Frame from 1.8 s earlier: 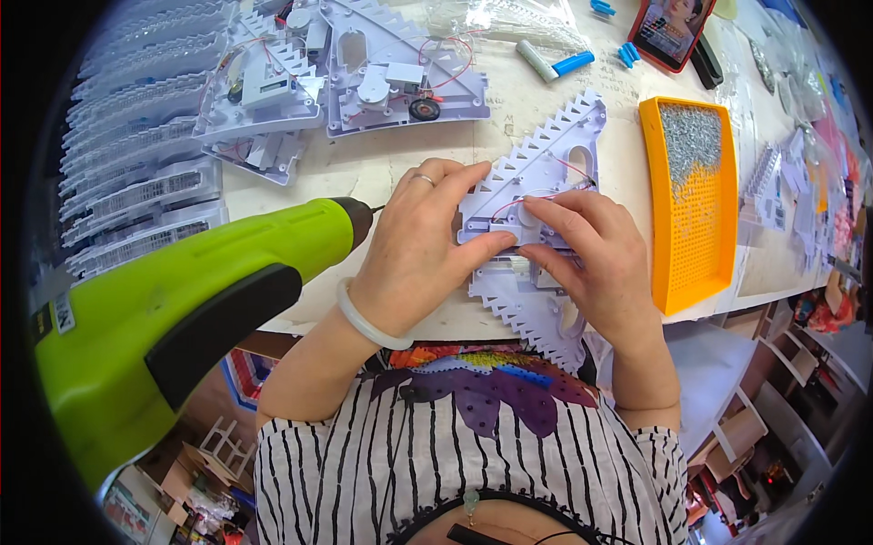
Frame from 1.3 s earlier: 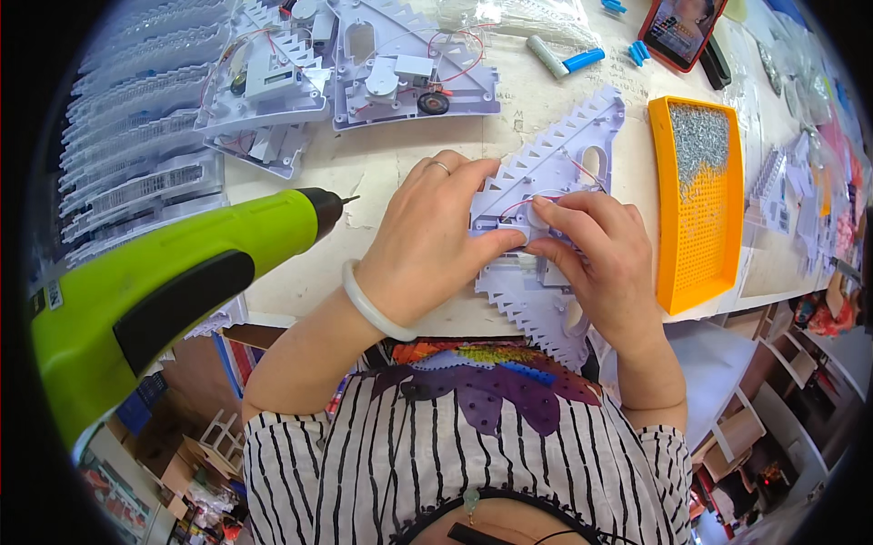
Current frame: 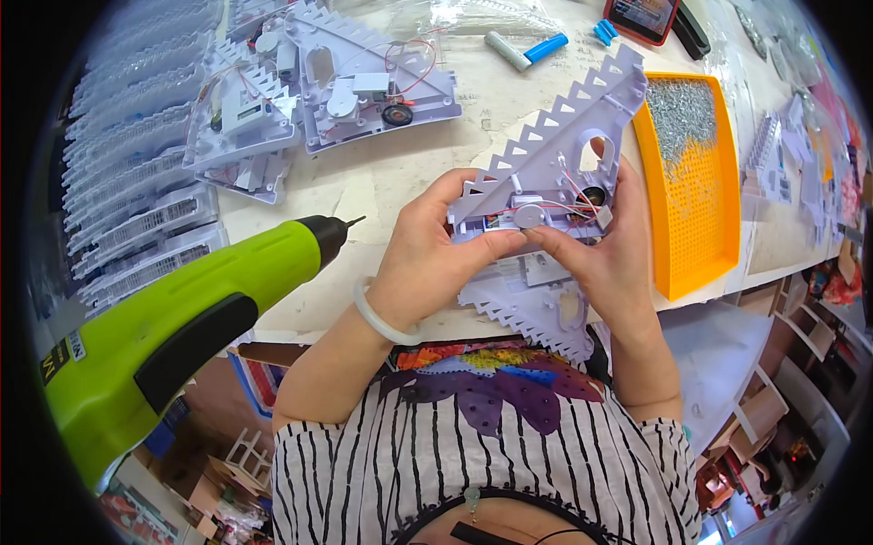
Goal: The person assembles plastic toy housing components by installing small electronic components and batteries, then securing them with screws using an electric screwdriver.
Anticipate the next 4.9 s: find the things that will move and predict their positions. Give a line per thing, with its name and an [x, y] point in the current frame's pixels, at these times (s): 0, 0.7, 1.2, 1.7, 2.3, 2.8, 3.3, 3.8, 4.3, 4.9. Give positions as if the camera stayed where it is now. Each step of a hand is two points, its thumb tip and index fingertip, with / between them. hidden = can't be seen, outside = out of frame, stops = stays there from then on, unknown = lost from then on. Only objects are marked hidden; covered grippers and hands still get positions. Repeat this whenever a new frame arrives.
triangular lavender toy housing with speaker and wires: [559, 170] [579, 179] [569, 170] [544, 169] [535, 164] [536, 159] [531, 170] [526, 154] [525, 163] [526, 161]
green electric screwdriver: [184, 324] [184, 324] [184, 324] [184, 324] [184, 324] [98, 286] hidden [827, 248] [809, 211] [802, 222]
left hand: [520, 245]/[502, 185] [508, 254]/[496, 195] [515, 246]/[499, 191] [517, 221]/[507, 175] [512, 217]/[504, 176] [462, 219]/[464, 175] [493, 214]/[492, 175] [492, 215]/[484, 175] [482, 213]/[474, 172] [481, 214]/[473, 171]
right hand: [528, 233]/[596, 143] [524, 251]/[600, 154] [525, 241]/[588, 138] [556, 215]/[574, 130] [555, 217]/[580, 139] [161, 377]/[110, 258] unknown

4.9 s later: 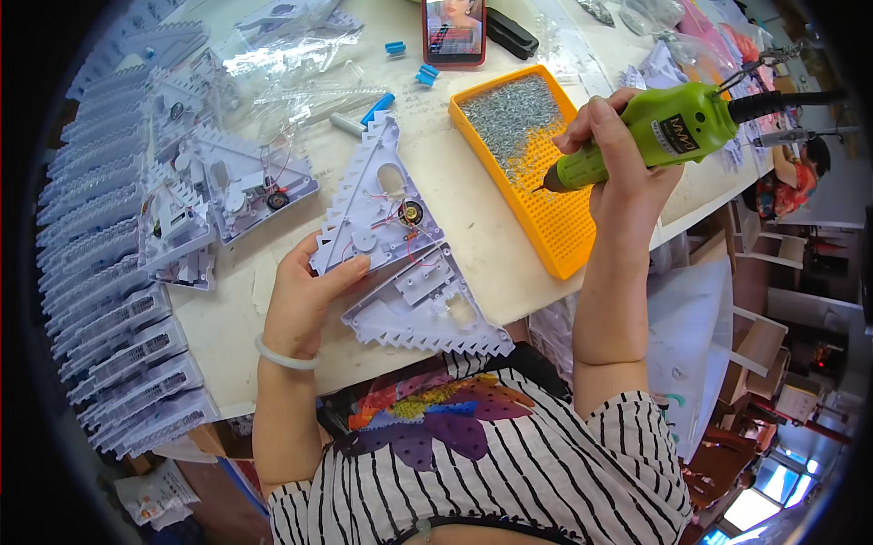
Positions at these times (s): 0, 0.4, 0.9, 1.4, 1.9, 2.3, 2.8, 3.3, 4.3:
green electric screwdriver: [648, 134] [646, 132] [653, 151] [656, 155] [646, 149] [648, 151] [673, 191] [502, 224] [466, 221]
left hand: [362, 263]/[353, 231] [369, 260]/[350, 226] [369, 269]/[325, 221] [368, 262]/[328, 225] [366, 262]/[330, 227] [367, 264]/[332, 228] [431, 268]/[414, 233] [396, 300]/[378, 296] [391, 307]/[372, 280]
right hand: [593, 102]/[598, 106] [591, 102]/[598, 105] [591, 125]/[607, 119] [592, 124]/[605, 119] [588, 122]/[601, 118] [590, 121]/[601, 118] [691, 134]/[662, 131] [342, 312]/[372, 181] [339, 245]/[377, 192]

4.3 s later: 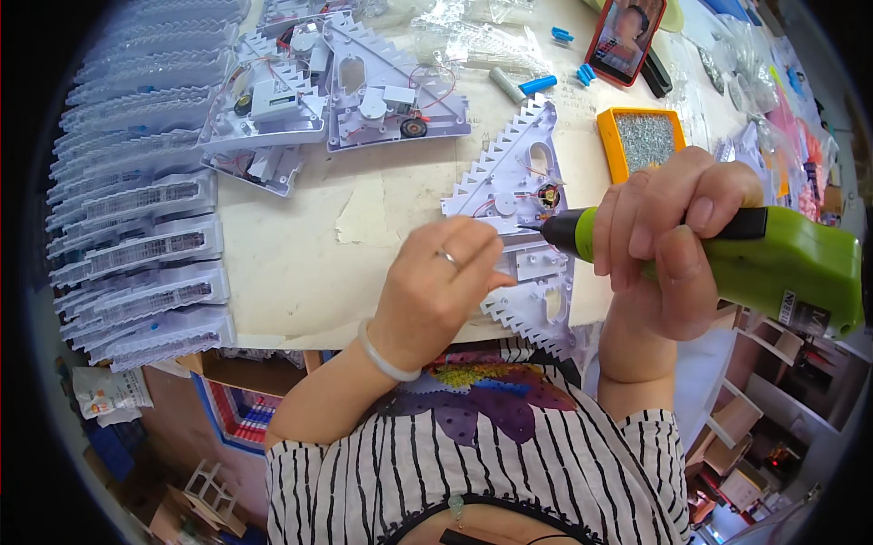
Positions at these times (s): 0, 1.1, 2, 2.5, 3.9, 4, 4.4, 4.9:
green electric screwdriver: [730, 256] [686, 224] [671, 167] [785, 214] [762, 233] [762, 233] [811, 302] [771, 270]
left hand: [496, 279]/[499, 247] [493, 292]/[507, 243] [493, 287]/[506, 243] [490, 285]/[517, 249] [519, 262]/[534, 242] [527, 260]/[542, 240] [590, 246]/[605, 218] [537, 253]/[537, 251]
right hand: [668, 234]/[701, 209] [533, 204]/[597, 179] [501, 166]/[541, 137] [754, 174]/[771, 158] [715, 181]/[724, 187] [714, 180]/[725, 188] [786, 237]/[795, 235] [746, 268]/[773, 244]

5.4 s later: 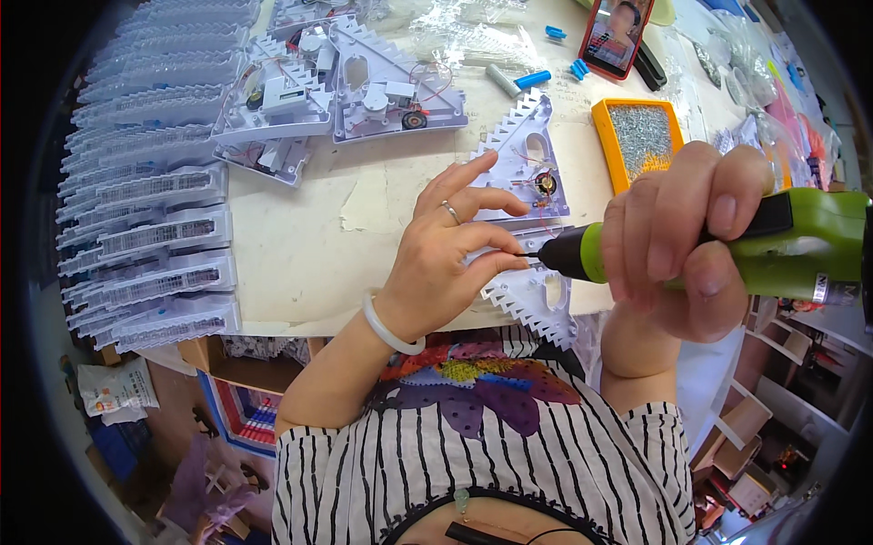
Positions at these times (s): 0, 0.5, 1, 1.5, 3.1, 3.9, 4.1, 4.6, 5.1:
green electric screwdriver: [737, 245] [686, 200] [671, 204] [673, 194] [214, 141] stops
left hand: [511, 265]/[510, 254] [489, 240]/[500, 219] [491, 238]/[499, 223] [495, 223]/[494, 219] [476, 199]/[473, 186] [479, 221]/[477, 206] [491, 220]/[491, 207] [497, 216]/[508, 195] [452, 199]/[467, 163]
right hand: [695, 254]/[725, 213] [595, 179]/[629, 157] [556, 180]/[600, 161] [540, 173]/[573, 167] [522, 178]/[524, 168] [564, 184]/[561, 171] [545, 198]/[545, 181] [548, 220]/[548, 201] [547, 208]/[554, 194]

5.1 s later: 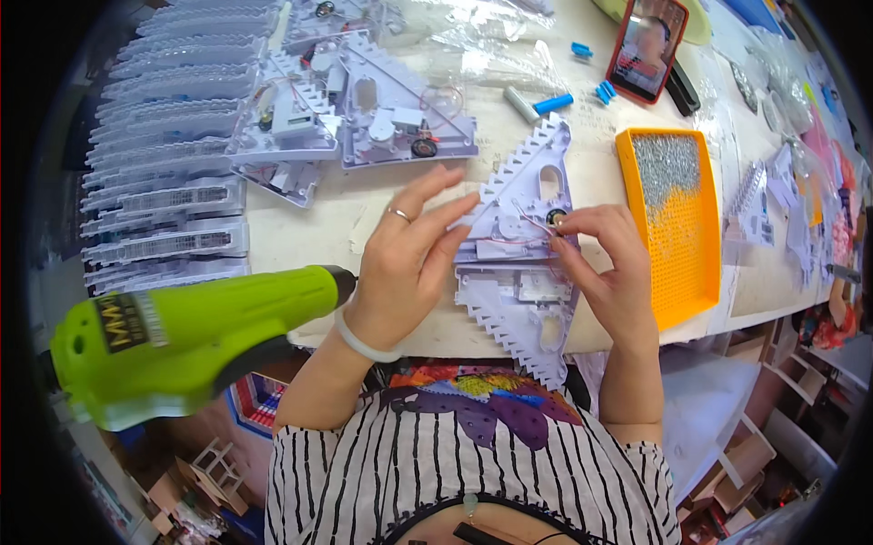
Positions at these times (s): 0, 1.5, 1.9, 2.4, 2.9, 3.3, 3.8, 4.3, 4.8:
clear plastic track strip: hidden [554, 111] [572, 85] [524, 131] [513, 117] [529, 141] [515, 169] [519, 168] [525, 165]
left hand: [458, 234]/[474, 198] [524, 193]/[497, 110] [508, 176]/[500, 99] [475, 194]/[454, 120] [462, 184]/[447, 126] [483, 246]/[450, 200] [523, 295]/[556, 264] [482, 234]/[471, 202] [486, 223]/[482, 177]
right hand: [557, 246]/[565, 234] [583, 144]/[593, 97] [642, 112]/[660, 61] [596, 86]/[584, 75] [563, 95]/[571, 73] [598, 80]/[603, 74] [583, 115]/[592, 107] [563, 132]/[572, 123] [567, 135]/[573, 125]

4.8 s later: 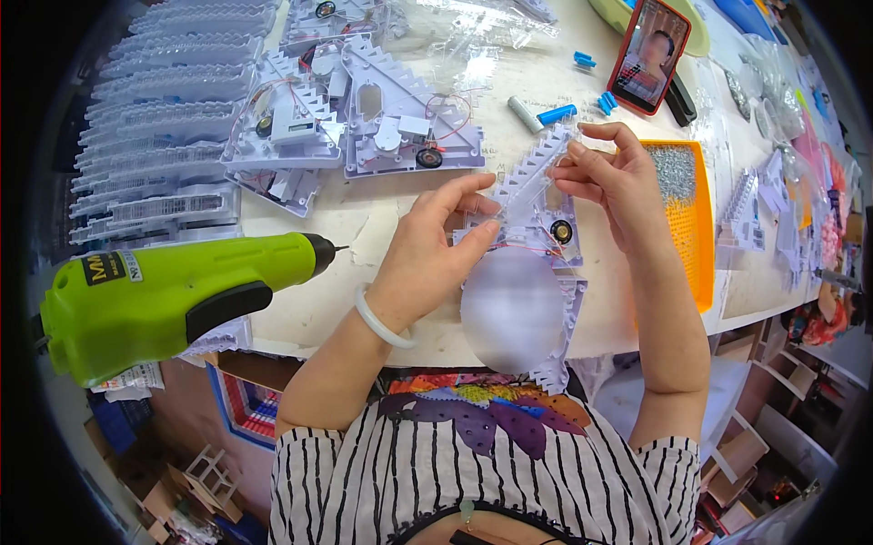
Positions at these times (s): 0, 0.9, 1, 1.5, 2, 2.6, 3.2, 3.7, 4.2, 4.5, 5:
left hand: [491, 232]/[486, 185] [494, 235]/[493, 183] [491, 239]/[491, 187] [495, 237]/[498, 186] [491, 237]/[504, 211] [487, 235]/[506, 211] [501, 258]/[509, 214] [500, 247]/[506, 213] [493, 246]/[507, 228] stops
right hand: [572, 145]/[576, 133] [569, 148]/[570, 139] [569, 147]/[569, 139] [569, 152]/[581, 141] [536, 262]/[547, 238] [542, 274]/[546, 261] [533, 261]/[542, 240] [537, 256]/[543, 243] [539, 274]/[541, 260] [539, 264]/[547, 255] [538, 244]/[546, 226]

